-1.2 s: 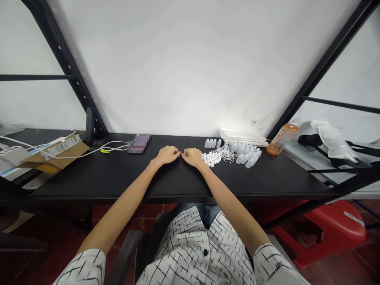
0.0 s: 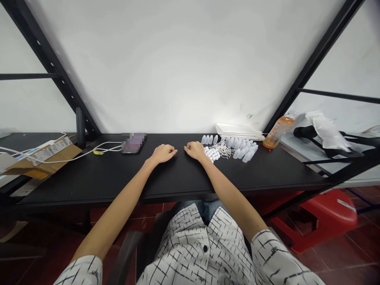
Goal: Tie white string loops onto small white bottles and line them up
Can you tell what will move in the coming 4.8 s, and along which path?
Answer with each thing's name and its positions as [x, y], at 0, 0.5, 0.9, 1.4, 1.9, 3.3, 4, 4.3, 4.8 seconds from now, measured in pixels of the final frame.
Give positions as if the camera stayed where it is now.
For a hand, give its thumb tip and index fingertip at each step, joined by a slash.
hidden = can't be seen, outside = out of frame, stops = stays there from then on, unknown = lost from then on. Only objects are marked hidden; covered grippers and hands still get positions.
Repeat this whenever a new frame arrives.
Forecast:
small translucent white bottle: [204, 139] [204, 139] [203, 140] [197, 137] [179, 141] [189, 147] stops
short white string: hidden hidden hidden [221, 136] [223, 134] [193, 138] [195, 140] [194, 145] [195, 145]
left hand: [177, 151]/[172, 157] [194, 136]/[194, 131] [204, 143]/[201, 138] [199, 140]/[198, 141] [180, 145]/[179, 145] [192, 148]/[193, 147] [192, 150]/[193, 149] [189, 148]/[193, 146] [191, 148]/[192, 150]
right hand: [185, 147]/[188, 151] [215, 128]/[212, 129] [225, 143]/[218, 139] [223, 134]/[222, 135] [223, 133]/[222, 135] [193, 142]/[193, 144] [193, 146]/[193, 146] stops

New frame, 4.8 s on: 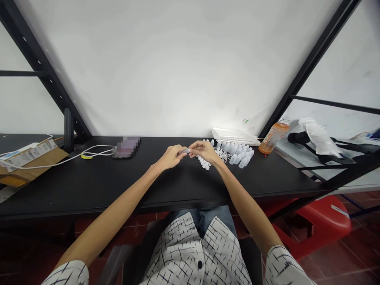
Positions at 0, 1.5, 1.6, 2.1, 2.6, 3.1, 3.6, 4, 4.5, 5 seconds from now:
left hand: [186, 153]/[188, 155] [187, 153]/[191, 152] [186, 153]/[190, 152] [187, 150]/[189, 145] [187, 152]/[191, 149] [185, 153]/[192, 152] [189, 151]/[191, 147] [188, 148]/[191, 151] [189, 149]/[192, 154] [191, 152]/[194, 147]

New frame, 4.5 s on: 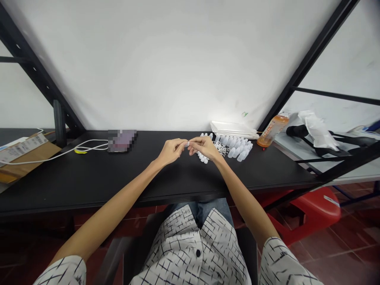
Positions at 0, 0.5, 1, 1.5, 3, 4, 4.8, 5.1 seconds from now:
small translucent white bottle: [185, 145] [185, 144] [184, 144] [184, 144] [180, 144] [178, 146] stops
short white string: [189, 142] [190, 142] [192, 141] [191, 143] [186, 140] [175, 135] stops
small white bottle cap: hidden hidden hidden hidden [203, 138] [185, 143] [183, 147] [182, 146]
left hand: [187, 143]/[189, 148] [188, 145]/[191, 141] [189, 145]/[192, 139] [189, 145]/[190, 141] [181, 145]/[187, 140] [180, 139]/[180, 143] [182, 141]/[180, 145] [179, 139]/[178, 143]
right hand: [187, 144]/[187, 146] [189, 143]/[189, 143] [190, 141]/[190, 142] [189, 145]/[187, 143] [204, 138]/[201, 138] [188, 140]/[189, 141] [184, 146]/[184, 144] [181, 148]/[182, 144]

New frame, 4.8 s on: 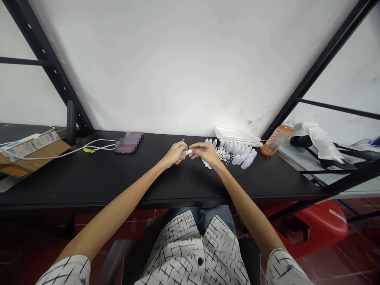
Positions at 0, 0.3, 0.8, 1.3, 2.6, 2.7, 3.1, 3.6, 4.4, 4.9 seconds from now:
small translucent white bottle: [185, 153] [183, 151] [178, 148] [180, 150] stops
short white string: [183, 142] [182, 140] [175, 137] hidden [182, 144] [182, 145] hidden hidden [181, 145] hidden
small white bottle cap: [189, 151] [188, 150] hidden hidden [183, 148] [181, 148] hidden hidden [182, 148] [182, 150]
left hand: [188, 145]/[186, 149] [185, 143]/[184, 147] [179, 141]/[177, 145] [180, 141]/[179, 146] [180, 139]/[179, 145] [179, 138]/[178, 145] [180, 139]/[179, 145] stops
right hand: [190, 150]/[190, 149] [188, 152]/[188, 148] [178, 144]/[183, 151] [180, 143]/[184, 156] [183, 144]/[184, 148] [182, 146]/[183, 146] [182, 143]/[186, 154] stops

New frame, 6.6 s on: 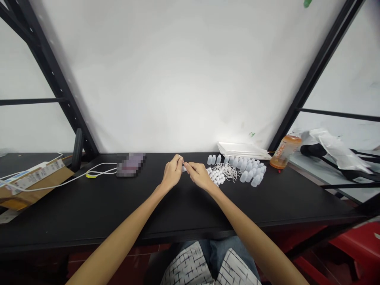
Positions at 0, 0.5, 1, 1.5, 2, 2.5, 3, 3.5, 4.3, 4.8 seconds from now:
small translucent white bottle: [183, 169] [183, 169] [184, 168] [183, 168] [184, 168] [187, 172] [188, 175] [180, 164] [178, 168] [179, 171]
small white bottle cap: [185, 169] [185, 169] [185, 169] [185, 169] [186, 169] [191, 173] [190, 176] [183, 162] [181, 166] hidden
left hand: [182, 158]/[183, 164] [182, 159]/[182, 165] [182, 158]/[183, 164] [182, 158]/[183, 164] [182, 158]/[184, 164] [186, 163]/[187, 169] [187, 168]/[187, 171] [183, 163]/[183, 166] [180, 167]/[182, 170] [182, 167]/[182, 173]
right hand: [185, 163]/[190, 175] [185, 164]/[193, 174] [185, 165]/[189, 174] [185, 164]/[191, 174] [185, 162]/[191, 174] [189, 162]/[189, 162] [192, 166]/[188, 165] [184, 156]/[186, 157] [184, 160]/[184, 161] [184, 166]/[186, 166]

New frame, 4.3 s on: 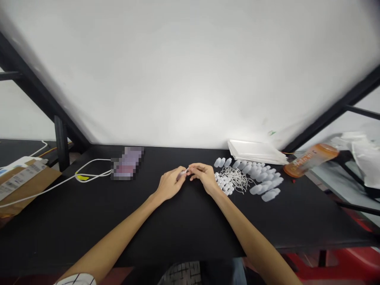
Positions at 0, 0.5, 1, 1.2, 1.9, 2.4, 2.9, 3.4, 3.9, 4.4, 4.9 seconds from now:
short white string: [188, 169] [188, 174] [188, 174] [188, 175] [188, 175] [188, 175] [189, 175] [189, 176] [189, 178] [189, 175] [190, 175]
left hand: [184, 174]/[186, 175] [187, 175]/[186, 179] [187, 175]/[186, 179] [188, 175]/[186, 180] [188, 176]/[186, 180] [188, 177]/[187, 179] [188, 178]/[187, 180] [189, 180]/[188, 183] [190, 182]/[186, 187] [189, 181]/[186, 184] [189, 181]/[186, 184]
right hand: [190, 169]/[190, 168] [189, 177]/[191, 175] [188, 179]/[190, 177] [189, 178]/[191, 176] [188, 178]/[191, 176] [188, 180]/[191, 177] [189, 180]/[192, 178] [189, 182]/[191, 181] [189, 185]/[191, 183] [190, 179]/[191, 178] [190, 181]/[192, 179]

